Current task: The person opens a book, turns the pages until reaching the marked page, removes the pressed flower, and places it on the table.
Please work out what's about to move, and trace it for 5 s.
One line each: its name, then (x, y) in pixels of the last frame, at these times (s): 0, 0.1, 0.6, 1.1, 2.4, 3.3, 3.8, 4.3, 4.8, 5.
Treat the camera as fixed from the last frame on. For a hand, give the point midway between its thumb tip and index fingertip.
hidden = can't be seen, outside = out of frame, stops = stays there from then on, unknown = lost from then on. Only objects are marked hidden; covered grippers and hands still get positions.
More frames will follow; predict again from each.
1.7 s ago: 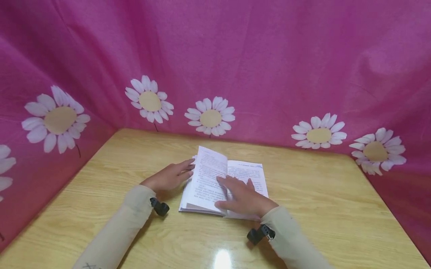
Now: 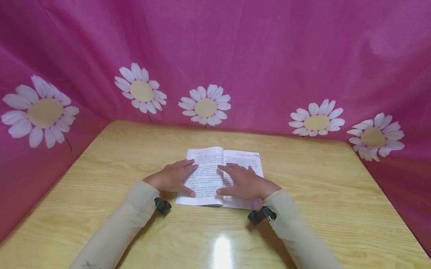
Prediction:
right hand: (221, 176) (227, 173) (250, 171) (250, 171) (243, 152) (220, 173) (217, 176) unknown

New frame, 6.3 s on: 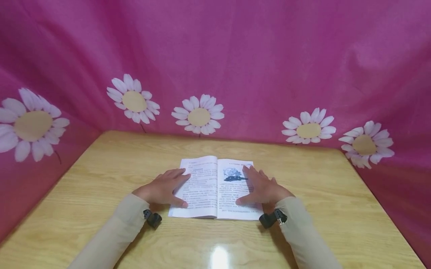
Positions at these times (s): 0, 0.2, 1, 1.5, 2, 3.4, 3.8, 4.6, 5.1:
right hand: (241, 182) (241, 181) (240, 170) (246, 155) (241, 161) (215, 184) (211, 187) (209, 193) (209, 193)

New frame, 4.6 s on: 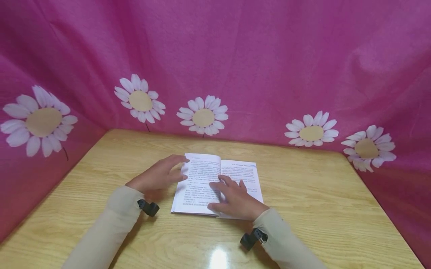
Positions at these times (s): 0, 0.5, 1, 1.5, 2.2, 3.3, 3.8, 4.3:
left hand: (192, 168) (198, 185) (199, 186) (198, 186) (198, 186) (198, 186) (198, 186) (195, 175)
right hand: (212, 192) (213, 192) (230, 182) (242, 181) (243, 174) (243, 159) (224, 183) (217, 187)

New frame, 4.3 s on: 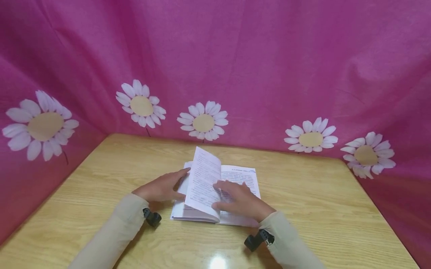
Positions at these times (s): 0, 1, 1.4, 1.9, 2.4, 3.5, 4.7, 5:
right hand: (216, 193) (225, 189) (238, 188) (238, 170) (236, 169) (208, 188) (244, 199) (248, 198)

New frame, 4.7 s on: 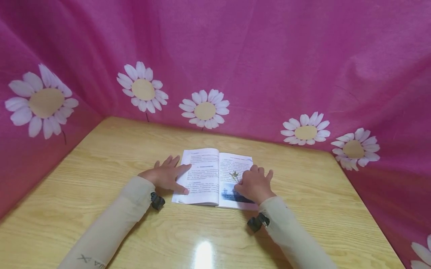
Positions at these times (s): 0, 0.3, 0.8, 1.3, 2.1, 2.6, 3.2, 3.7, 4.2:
red-covered book: (219, 178) (219, 178) (219, 178) (219, 178) (219, 177) (220, 177) (221, 178) (236, 180) (237, 180)
small pressed flower: (235, 177) (236, 178) (244, 177) (275, 177) (271, 177) hidden hidden (274, 178) (274, 178)
right hand: (242, 185) (245, 184) (255, 183) (283, 182) (277, 179) (265, 178) (264, 178) (276, 174) (287, 176)

